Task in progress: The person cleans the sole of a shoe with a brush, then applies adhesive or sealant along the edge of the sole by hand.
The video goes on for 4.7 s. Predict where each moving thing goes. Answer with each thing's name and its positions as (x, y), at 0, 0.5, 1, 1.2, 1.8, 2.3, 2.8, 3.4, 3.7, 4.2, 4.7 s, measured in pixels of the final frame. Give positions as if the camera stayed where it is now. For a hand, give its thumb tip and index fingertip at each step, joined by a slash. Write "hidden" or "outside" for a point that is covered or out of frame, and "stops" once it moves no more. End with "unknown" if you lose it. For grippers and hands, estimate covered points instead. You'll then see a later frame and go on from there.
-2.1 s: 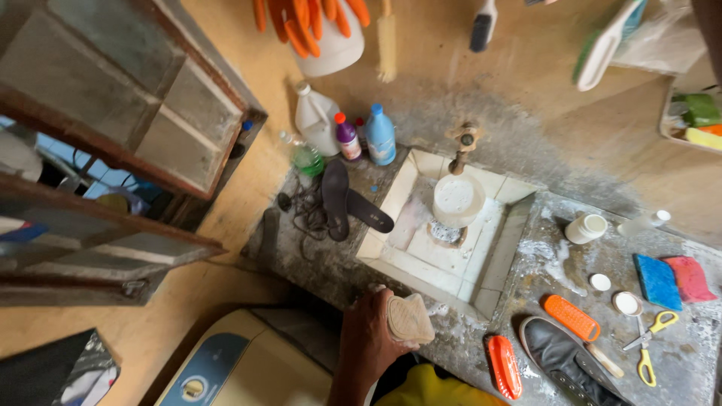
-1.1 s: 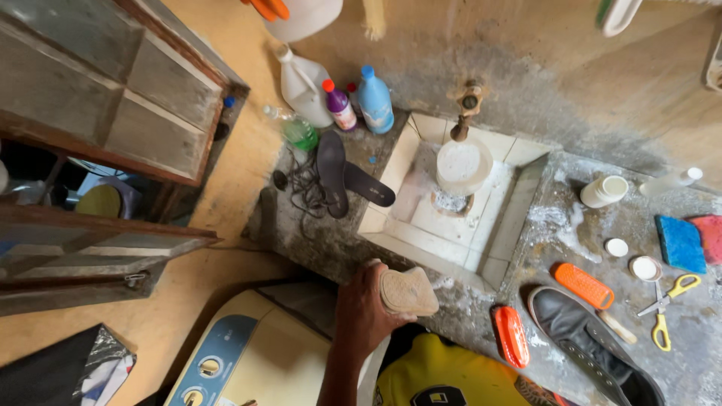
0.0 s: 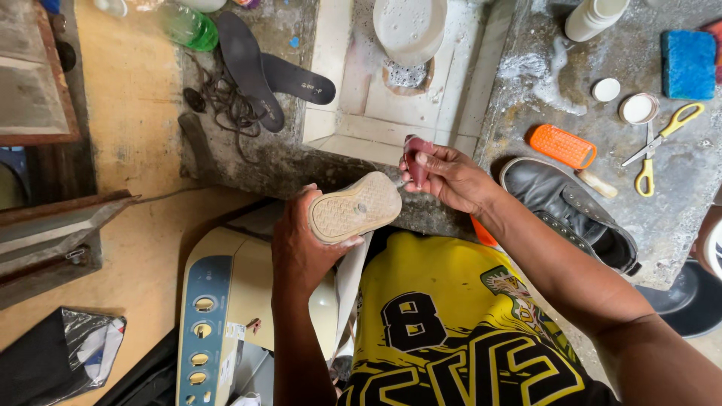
small folded piece of red sandpaper: (416, 159) (410, 169) (413, 164) (413, 176) (364, 185) (343, 194) (359, 189) (348, 191) (347, 188) (365, 187) (381, 164)
left hand: (359, 243)/(317, 191) (361, 241)/(317, 188) (361, 242)/(317, 191) (361, 245)/(320, 195) (362, 249)/(323, 192) (359, 247)/(326, 186) (353, 249)/(326, 187) (349, 248)/(324, 188) stops
right hand: (423, 157)/(408, 154) (412, 174)/(407, 167) (410, 161)/(408, 164) (409, 169)/(407, 167) (363, 191)/(363, 191) (351, 200)/(348, 192) (360, 197)/(354, 191) (355, 199)/(354, 194) (350, 201)/(352, 192) (352, 197)/(354, 191) (375, 169)/(373, 169)

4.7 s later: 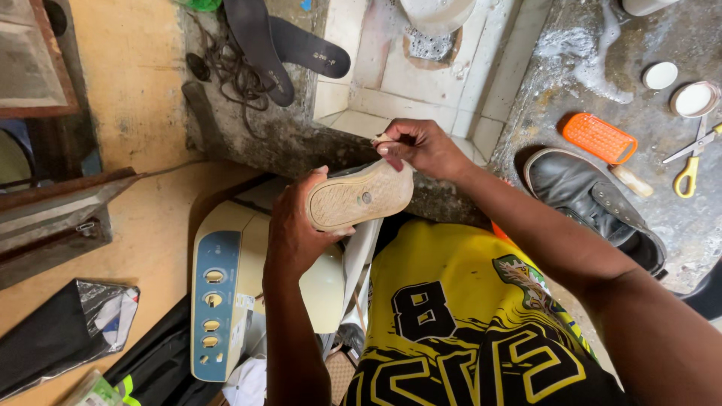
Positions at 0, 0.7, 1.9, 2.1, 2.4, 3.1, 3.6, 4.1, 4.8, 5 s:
small folded piece of red sandpaper: (388, 149) (395, 161) (325, 160) (355, 162) (352, 160) (380, 160) (368, 174) (351, 167) (402, 145) (386, 148)
left hand: (352, 234)/(320, 173) (358, 232)/(330, 169) (340, 221)/(316, 160) (338, 222)/(314, 159) (335, 220)/(310, 159) (333, 225)/(311, 162) (331, 227)/(310, 164) (337, 228)/(315, 168) stops
right hand: (381, 155)/(380, 155) (395, 163)/(394, 166) (330, 170)/(335, 165) (345, 171)/(347, 166) (346, 174)/(348, 164) (373, 173)/(375, 166) (358, 179)/(360, 173) (344, 174)/(344, 170) (396, 146)/(396, 149) (382, 157)/(377, 150)

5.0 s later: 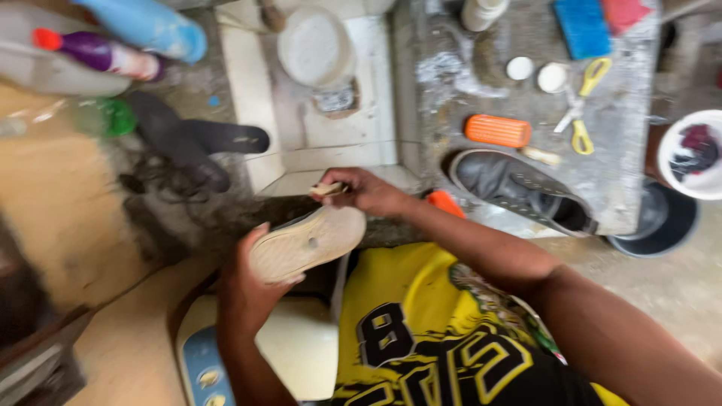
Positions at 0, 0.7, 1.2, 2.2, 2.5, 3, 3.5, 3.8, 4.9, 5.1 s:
small folded piece of red sandpaper: (328, 191) (311, 210) (323, 200) (275, 224) (276, 222) (287, 200) (317, 211) (312, 210) (325, 215) (279, 226)
left hand: (302, 278)/(265, 225) (304, 271)/(265, 218) (298, 274)/(264, 221) (301, 272)/(261, 227) (302, 268)/(263, 224) (309, 266)/(271, 218) (311, 266)/(271, 212) (310, 267)/(271, 213) (314, 276)/(272, 226) (325, 267)/(285, 222)
right hand: (327, 199)/(321, 195) (309, 221)/(311, 215) (322, 213)/(321, 206) (280, 233)/(280, 226) (282, 228)/(283, 220) (284, 213)/(285, 208) (308, 219)/(311, 214) (301, 216)/(306, 213) (326, 216)/(321, 214) (285, 231)/(283, 226)

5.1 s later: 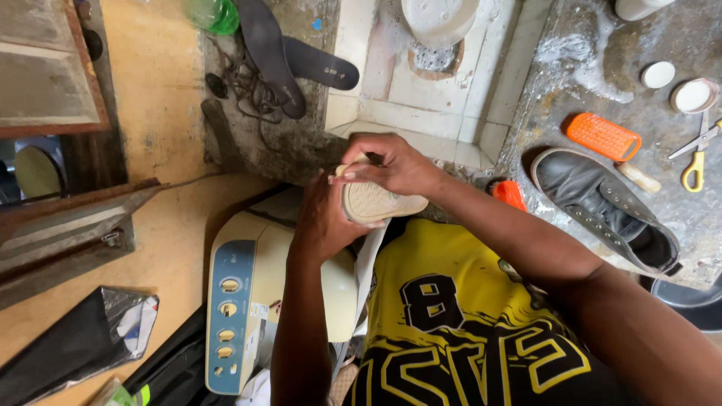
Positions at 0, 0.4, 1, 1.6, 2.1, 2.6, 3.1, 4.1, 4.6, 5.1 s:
small folded piece of red sandpaper: (347, 168) (364, 162) (353, 176) (347, 184) (353, 178) (364, 161) (361, 163) (392, 156) (340, 176) (363, 160)
left hand: (380, 223)/(354, 166) (380, 219)/(360, 161) (382, 223)/(363, 168) (382, 224)/(367, 165) (380, 222)/(361, 161) (381, 223)/(359, 163) (374, 224)/(353, 163) (358, 226)/(332, 172) (365, 218)/(341, 163) (368, 225)/(347, 168)
right hand: (353, 175)/(351, 169) (366, 164)/(363, 161) (358, 179)/(352, 170) (359, 186)/(350, 176) (361, 175)/(355, 166) (362, 173)/(358, 165) (364, 170)/(362, 163) (395, 160)/(390, 157) (342, 182)/(342, 174) (361, 174)/(359, 167)

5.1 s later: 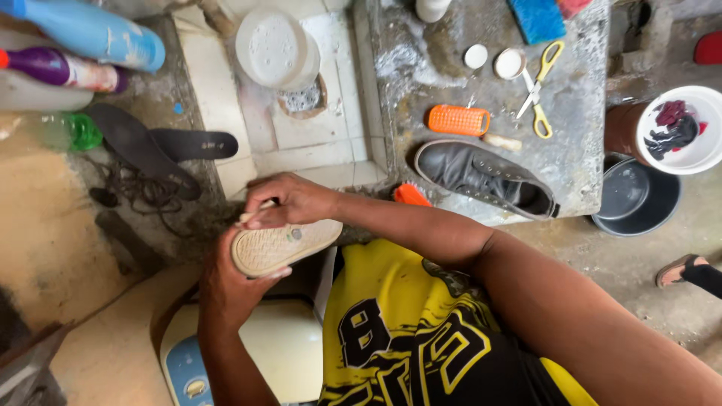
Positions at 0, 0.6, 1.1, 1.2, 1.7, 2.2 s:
shoe with beige rubber sole: (287, 241) (280, 241) (275, 209) (275, 201) (282, 258) (245, 256)
small folded piece of red sandpaper: (254, 213) (285, 203) (282, 185) (283, 177) (274, 236) (247, 260)
left hand: (285, 270)/(242, 226) (281, 273)/(238, 223) (266, 237)/(256, 193) (270, 231)/(267, 189) (286, 285)/(250, 232) (271, 269)/(233, 229)
right hand: (257, 227)/(255, 221) (276, 208)/(283, 209) (282, 185)/(274, 181) (280, 179)/(272, 174) (272, 236)/(271, 239) (247, 263)/(246, 255)

